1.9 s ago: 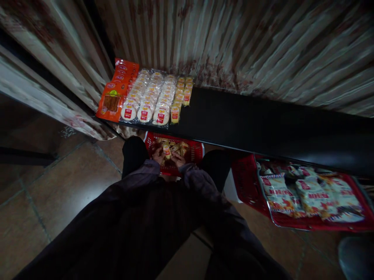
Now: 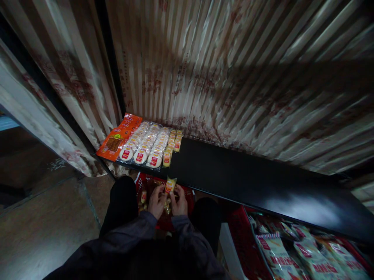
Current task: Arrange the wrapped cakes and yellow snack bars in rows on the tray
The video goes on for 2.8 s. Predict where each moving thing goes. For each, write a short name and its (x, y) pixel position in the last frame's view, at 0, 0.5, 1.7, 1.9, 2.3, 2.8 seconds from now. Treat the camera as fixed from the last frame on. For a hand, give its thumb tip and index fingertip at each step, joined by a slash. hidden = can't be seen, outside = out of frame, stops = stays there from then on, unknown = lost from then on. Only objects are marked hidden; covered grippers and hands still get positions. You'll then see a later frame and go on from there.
yellow wrapped snack bar: (170, 186) (178, 167) (179, 151) stops
left hand: (164, 194)/(166, 188) (174, 175)/(176, 169) (180, 161)/(181, 156) (181, 160)/(180, 155) stops
right hand: (171, 192)/(174, 185) (179, 172)/(181, 168) unknown

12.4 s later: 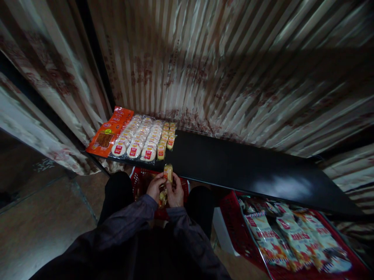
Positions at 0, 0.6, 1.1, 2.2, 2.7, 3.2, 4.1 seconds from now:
yellow wrapped snack bar: (168, 173) (171, 167) (174, 158) (175, 155) (174, 151) (173, 147) (171, 147)
left hand: (167, 180)/(168, 174) (170, 175)/(168, 168) (171, 169)/(170, 160) (173, 166)/(173, 157) (174, 160)/(174, 153) (175, 157)/(175, 151) (173, 160)/(175, 152)
right hand: (168, 182)/(171, 173) (172, 172)/(175, 167) (174, 162)/(177, 157) (175, 160)/(177, 156) unknown

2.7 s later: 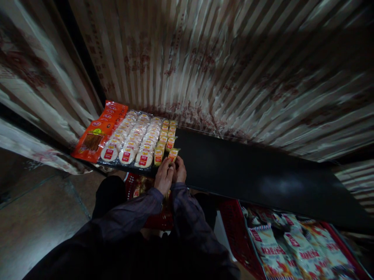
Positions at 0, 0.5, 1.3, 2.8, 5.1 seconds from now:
yellow wrapped snack bar: (173, 156) (172, 151) (170, 150) stops
left hand: (172, 168)/(173, 160) (174, 164)/(174, 157) (171, 168)/(174, 158) (167, 166)/(170, 156) (150, 217)/(156, 212)

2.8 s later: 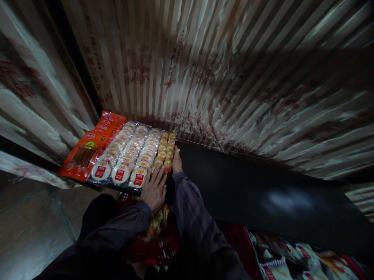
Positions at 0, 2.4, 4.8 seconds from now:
left hand: (165, 186)/(168, 173) (143, 249)/(151, 241) unknown
right hand: (179, 149)/(174, 145) (150, 229)/(154, 225) unknown

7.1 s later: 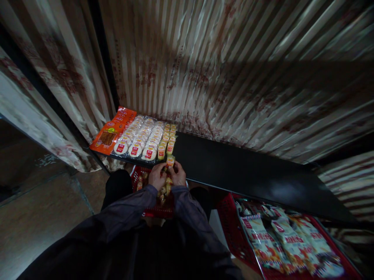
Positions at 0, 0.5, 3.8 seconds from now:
yellow wrapped snack bar: (170, 162) (172, 153) (171, 144)
left hand: (162, 173)/(167, 164) (164, 169)/(168, 155) (171, 160)/(173, 150)
right hand: (170, 166)/(171, 161) (171, 157)/(173, 154) (184, 132)/(178, 132)

